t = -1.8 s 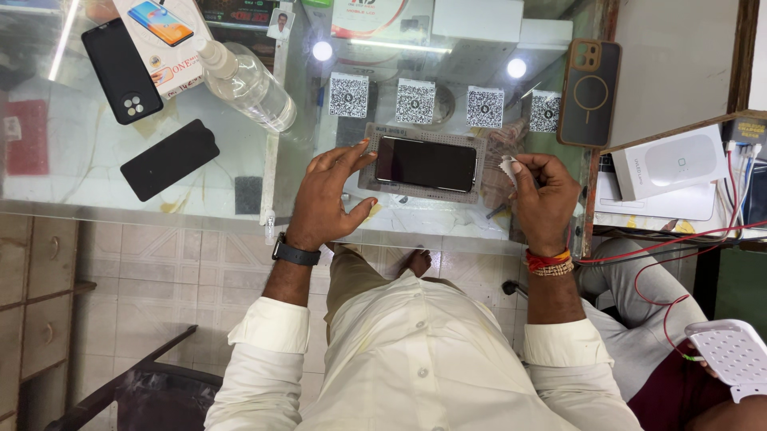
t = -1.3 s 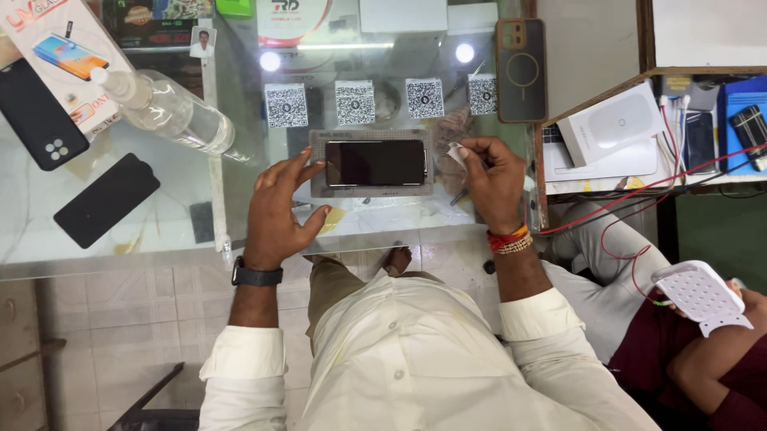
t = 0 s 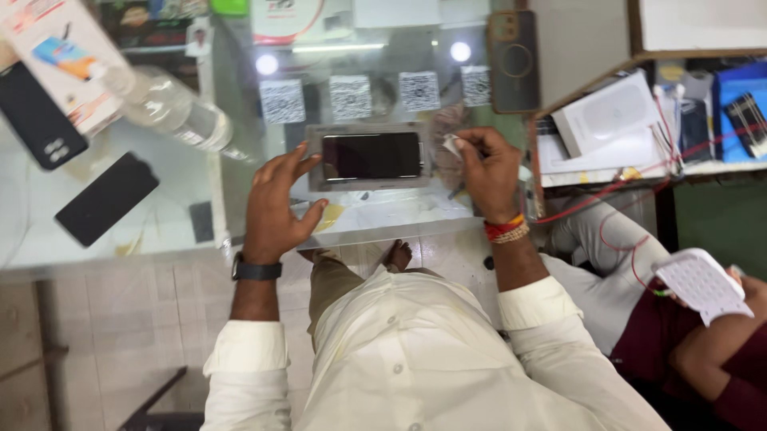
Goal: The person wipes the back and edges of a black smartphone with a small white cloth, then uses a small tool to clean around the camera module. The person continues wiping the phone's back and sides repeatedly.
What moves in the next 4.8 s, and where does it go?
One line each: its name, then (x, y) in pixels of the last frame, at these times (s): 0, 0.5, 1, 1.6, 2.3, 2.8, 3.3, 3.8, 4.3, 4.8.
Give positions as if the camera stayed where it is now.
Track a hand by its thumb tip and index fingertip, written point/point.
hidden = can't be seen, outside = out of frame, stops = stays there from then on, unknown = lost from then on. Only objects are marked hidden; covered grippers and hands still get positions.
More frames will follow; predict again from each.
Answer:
small white cloth: (452, 145) (456, 154) (449, 166) (444, 161) (445, 150) stops
left hand: (324, 201)/(300, 142) (329, 209)/(303, 152) (333, 222)/(303, 165) (327, 215)/(295, 155) (325, 205)/(289, 143) (327, 207)/(293, 143) (326, 209)/(296, 146) stops
right hand: (458, 141)/(459, 134) (460, 150)/(462, 141) (454, 162)/(453, 156) (449, 156)/(449, 146) (452, 144)/(451, 138) stops

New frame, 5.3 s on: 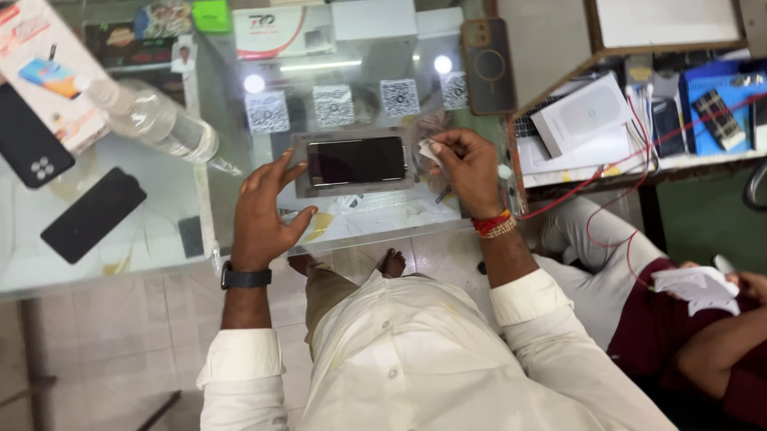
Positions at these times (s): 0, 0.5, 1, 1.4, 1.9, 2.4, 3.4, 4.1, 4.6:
small white cloth: (428, 150) (435, 153) (433, 147) (430, 148) (430, 159) (430, 161) (436, 168) (408, 229) (340, 241)
left hand: (314, 208)/(287, 150) (319, 213)/(294, 155) (319, 206)/(293, 147) (316, 207)/(288, 148) (316, 217)/(291, 162) (316, 219)/(291, 165) (319, 229)/(298, 175) (351, 239)/(338, 210) (341, 239)/(347, 231)
right hand: (435, 145)/(433, 140) (441, 149)/(441, 142) (438, 143)/(438, 137) (435, 144)/(437, 137) (435, 156)/(437, 149) (436, 157)/(438, 150) (440, 165)/(442, 158) (411, 229)/(406, 220) (346, 245)/(348, 235)

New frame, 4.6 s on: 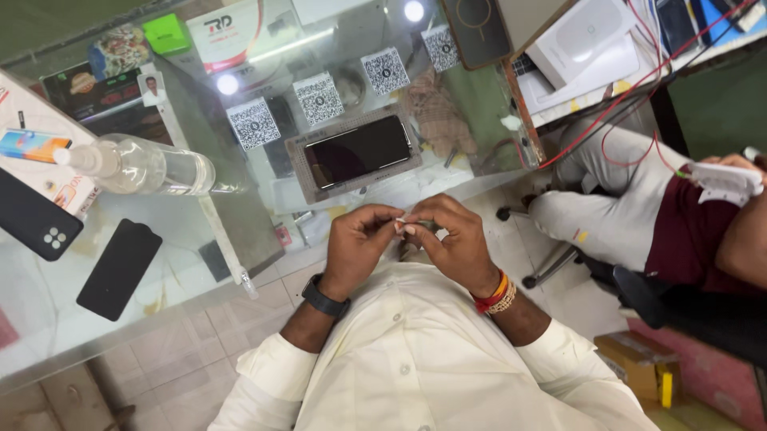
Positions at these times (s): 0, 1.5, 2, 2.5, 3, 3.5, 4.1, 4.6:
small white cloth: (400, 225) (387, 172) (381, 175) (381, 179) (380, 181) (381, 178) (382, 178) (390, 180)
left hand: (398, 222)/(401, 212) (255, 188)/(242, 173) (254, 190)/(242, 175) (257, 192)/(246, 177) (259, 195)/(248, 178) (258, 193)/(248, 176) (259, 193)/(249, 176) (259, 199)/(248, 183)
right hand: (410, 228)/(410, 217) (393, 171)/(393, 169) (386, 175)/(388, 173) (387, 180)/(389, 178) (386, 181)/(387, 179) (386, 177)/(388, 175) (389, 177)/(390, 175) (397, 179)/(398, 177)

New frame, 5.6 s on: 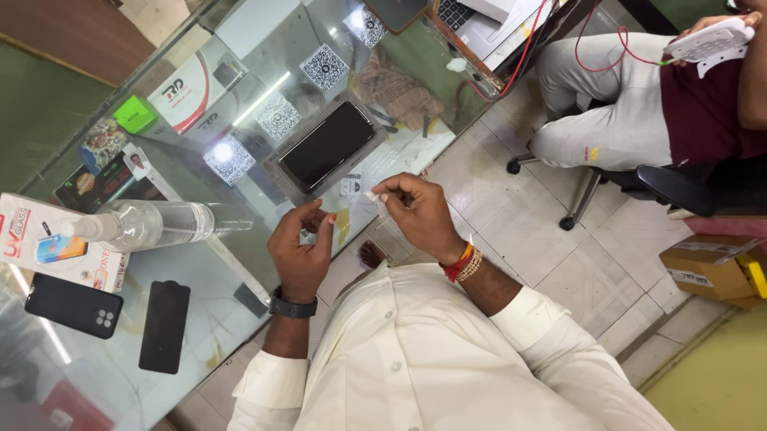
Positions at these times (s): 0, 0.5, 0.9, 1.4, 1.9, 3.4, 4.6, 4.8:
small white cloth: (376, 196) (461, 132) (474, 73) (438, 55) (444, 73) (478, 73) (440, 89) (437, 87)
left hand: (330, 217)/(320, 203) (338, 187)/(326, 177) (341, 163)/(331, 156) (339, 151)/(328, 141) (352, 164)/(334, 151) (351, 169)/(334, 158) (357, 176)/(337, 151) (358, 177)/(335, 153)
right hand: (384, 197)/(377, 191) (470, 128)/(460, 123) (478, 74)/(470, 64) (453, 58)/(439, 52) (457, 81)/(442, 70) (471, 80)/(458, 61) (445, 91)/(436, 88) (442, 88)/(434, 86)

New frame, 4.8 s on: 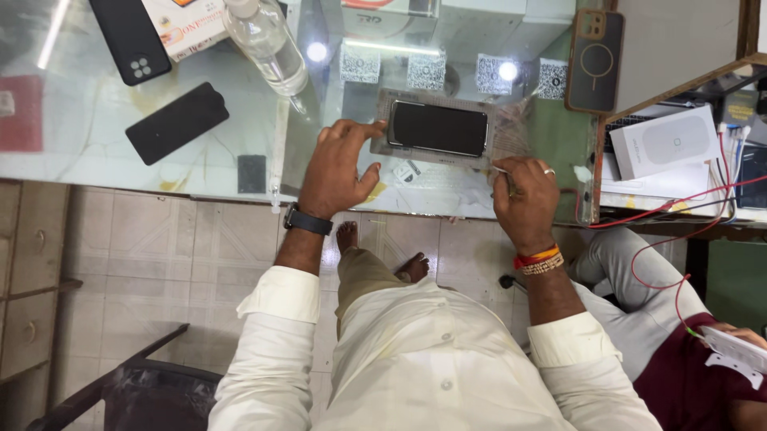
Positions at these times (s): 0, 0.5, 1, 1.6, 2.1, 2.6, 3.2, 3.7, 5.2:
small white cloth: (499, 169) (499, 166) (500, 165) (504, 164) (503, 164) (506, 165) (528, 153) (529, 129) (536, 82)
left hand: (376, 168)/(379, 133) (375, 167)/(377, 132) (376, 167)/(377, 131) (378, 166)/(387, 118) (380, 167)/(388, 117) (382, 165)/(390, 114) (379, 165)/(381, 132) (396, 162)/(394, 121) (359, 98)/(355, 38)
right hand: (500, 174)/(497, 165) (502, 170)/(498, 161) (502, 169)/(500, 160) (504, 169)/(502, 159) (506, 168)/(504, 158) (506, 168)/(505, 159) (520, 152)/(521, 140) (540, 139)/(530, 125) (524, 81)/(526, 73)

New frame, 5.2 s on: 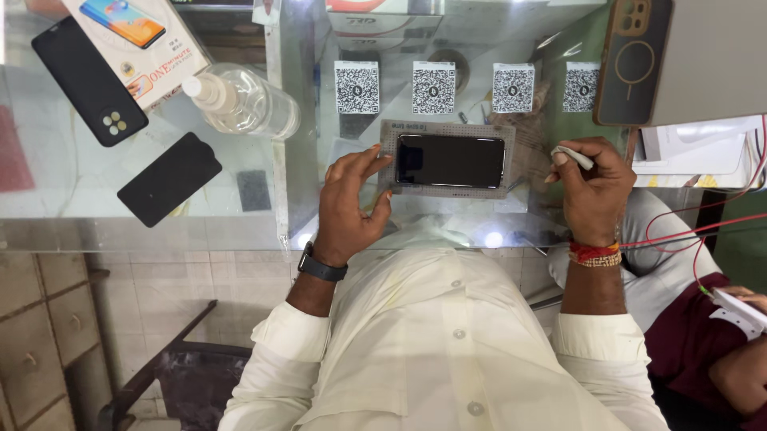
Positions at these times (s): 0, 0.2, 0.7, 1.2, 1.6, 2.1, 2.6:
left hand: (385, 194)/(378, 145) (388, 194)/(380, 143) (390, 197)/(385, 146) (391, 198)/(387, 149) (393, 199)/(390, 150) stops
right hand: (559, 153)/(563, 146) (558, 154)/(561, 147) (560, 157)/(563, 150) (557, 157)/(559, 150) (558, 158)/(561, 151) (557, 161)/(559, 151) (554, 170)/(558, 161)

